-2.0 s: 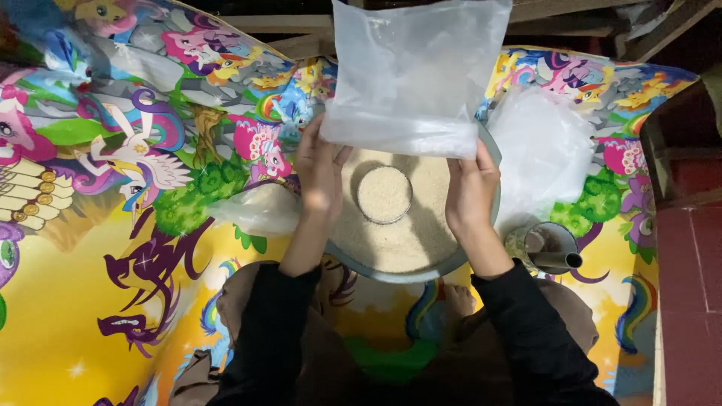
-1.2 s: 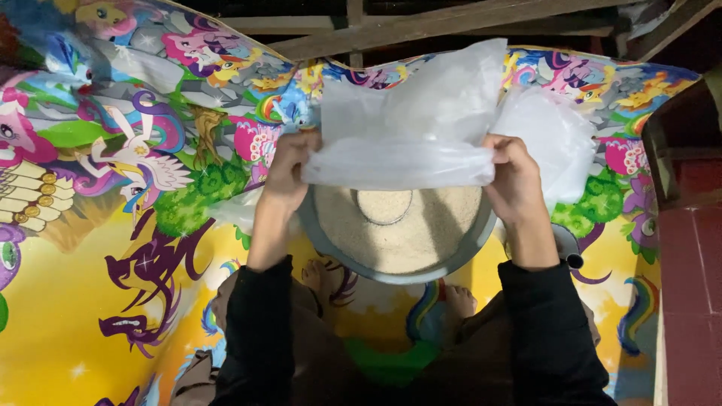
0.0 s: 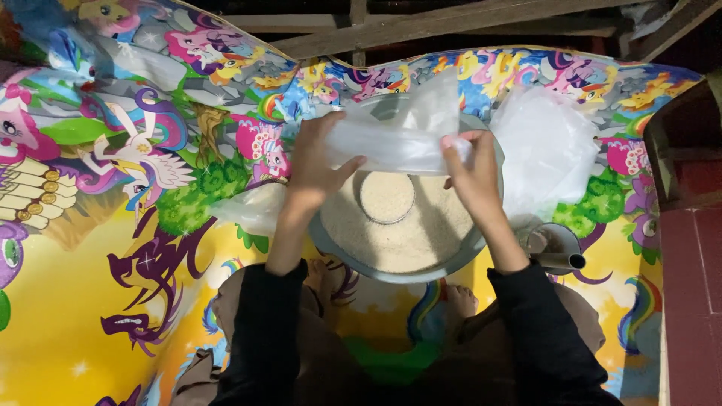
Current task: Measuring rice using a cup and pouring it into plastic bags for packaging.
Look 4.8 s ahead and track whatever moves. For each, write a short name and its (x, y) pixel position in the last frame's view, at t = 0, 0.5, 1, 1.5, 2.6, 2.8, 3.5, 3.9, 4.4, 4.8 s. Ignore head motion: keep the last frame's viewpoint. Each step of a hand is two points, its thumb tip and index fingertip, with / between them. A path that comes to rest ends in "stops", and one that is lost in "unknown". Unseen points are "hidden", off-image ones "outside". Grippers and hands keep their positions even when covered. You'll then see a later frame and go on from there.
clear plastic bag: (400, 131) (388, 128) (393, 109) (379, 126) (391, 127) (402, 111) (397, 117) (361, 136) (400, 121) (393, 128)
left hand: (364, 161)/(344, 113) (312, 142)/(320, 117) (310, 152)/(295, 129) (313, 146)/(304, 115) (327, 153)/(311, 136) (318, 151)/(312, 133) (316, 147)/(298, 124) (366, 153)/(353, 149) (330, 147)/(323, 118) (352, 149)/(323, 111)
right hand: (447, 140)/(461, 140) (452, 176)/(455, 145) (467, 146)/(481, 132) (443, 170)/(451, 150) (467, 164)/(472, 146) (485, 160)/(492, 136) (476, 155)/(490, 143) (409, 188)/(425, 184) (466, 154)/(467, 134) (454, 156)/(450, 142)

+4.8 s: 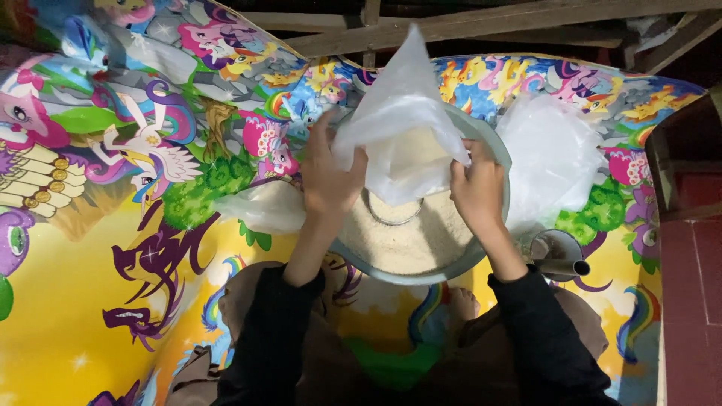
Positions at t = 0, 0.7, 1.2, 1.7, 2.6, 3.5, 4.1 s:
clear plastic bag: (404, 131) (333, 119) (324, 124) (331, 134) (336, 136) (354, 173) (381, 213)
dark metal measuring cup: (394, 206) (394, 206) (391, 196) (388, 197) (386, 194) (442, 181) (512, 192)
left hand: (363, 150)/(335, 111) (306, 141)/(275, 121) (293, 143)/(270, 125) (297, 144)/(282, 128) (305, 145)/(293, 133) (328, 154)/(318, 150) (367, 203)/(354, 172)
right hand: (463, 161)/(459, 146) (429, 163)/(430, 167) (417, 164)/(405, 185) (416, 184)/(416, 202) (403, 189)/(407, 203) (477, 171)/(460, 183) (541, 173)/(507, 182)

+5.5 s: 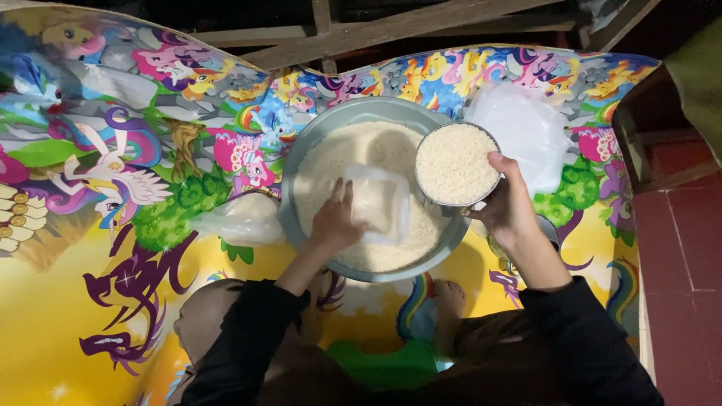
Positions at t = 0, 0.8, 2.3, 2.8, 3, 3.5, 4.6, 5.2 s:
dark metal measuring cup: (458, 167) (445, 168) (433, 173) (428, 173) stops
left hand: (366, 224)/(350, 183) (343, 208)/(357, 182) (351, 217)/(359, 182) (350, 218)/(357, 183) (349, 219)/(357, 183) (349, 222)/(357, 183) stops
right hand: (495, 148)/(474, 166) (469, 144)/(462, 161) (435, 151)/(461, 166) (425, 149)/(453, 164) (429, 152)/(459, 165) (420, 152)/(454, 162) (413, 155)/(456, 157) (420, 154)/(462, 153)

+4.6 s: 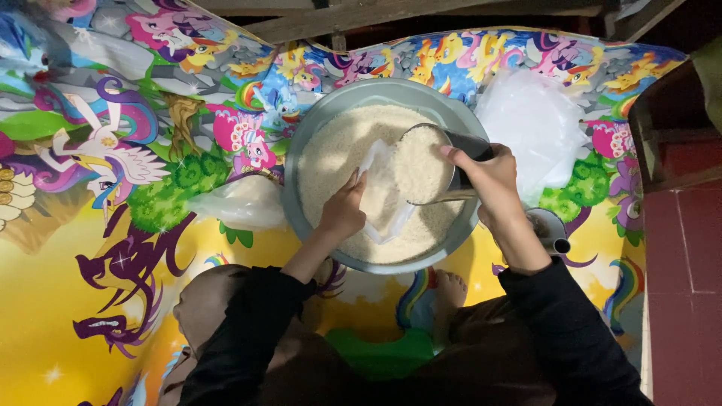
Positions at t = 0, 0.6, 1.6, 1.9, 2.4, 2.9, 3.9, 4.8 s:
dark metal measuring cup: (440, 165) (443, 161) (448, 156) (447, 154) (449, 153) (451, 150) (454, 145) (456, 141)
right hand: (429, 146)/(471, 150) (436, 145)/(478, 146) (437, 142)/(480, 139) (439, 139)/(482, 137) (438, 140)/(483, 135) (438, 138)/(486, 131) (441, 139)/(494, 122) (438, 146)/(507, 115)

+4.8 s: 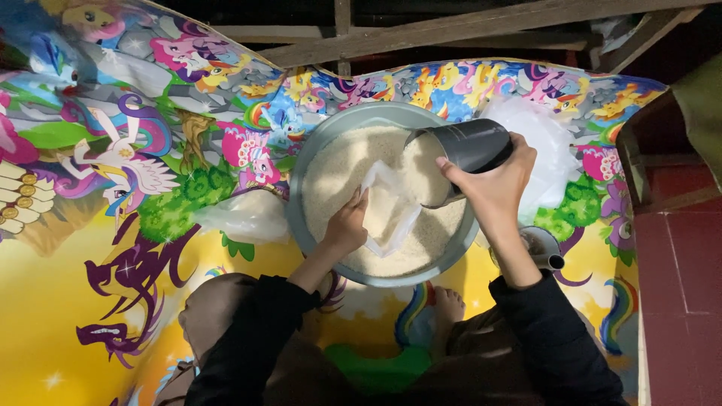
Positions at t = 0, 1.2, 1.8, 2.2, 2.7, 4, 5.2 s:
right hand: (439, 163)/(503, 136) (435, 161)/(508, 128) (434, 162)/(510, 125) (430, 166)/(509, 124) (427, 166)/(508, 124) (429, 168)/(513, 118) (416, 174)/(505, 118)

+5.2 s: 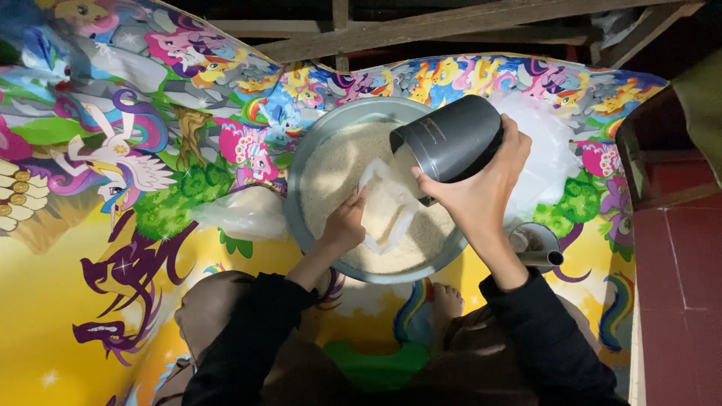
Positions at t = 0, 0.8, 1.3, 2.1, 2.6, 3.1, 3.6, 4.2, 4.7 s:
right hand: (413, 171)/(502, 114) (411, 173)/(505, 112) (412, 169)/(510, 112) (409, 170)/(509, 111) (402, 173)/(503, 110) (405, 175)/(496, 114) (399, 180)/(489, 114) (402, 172)/(493, 111) (405, 171)/(502, 110)

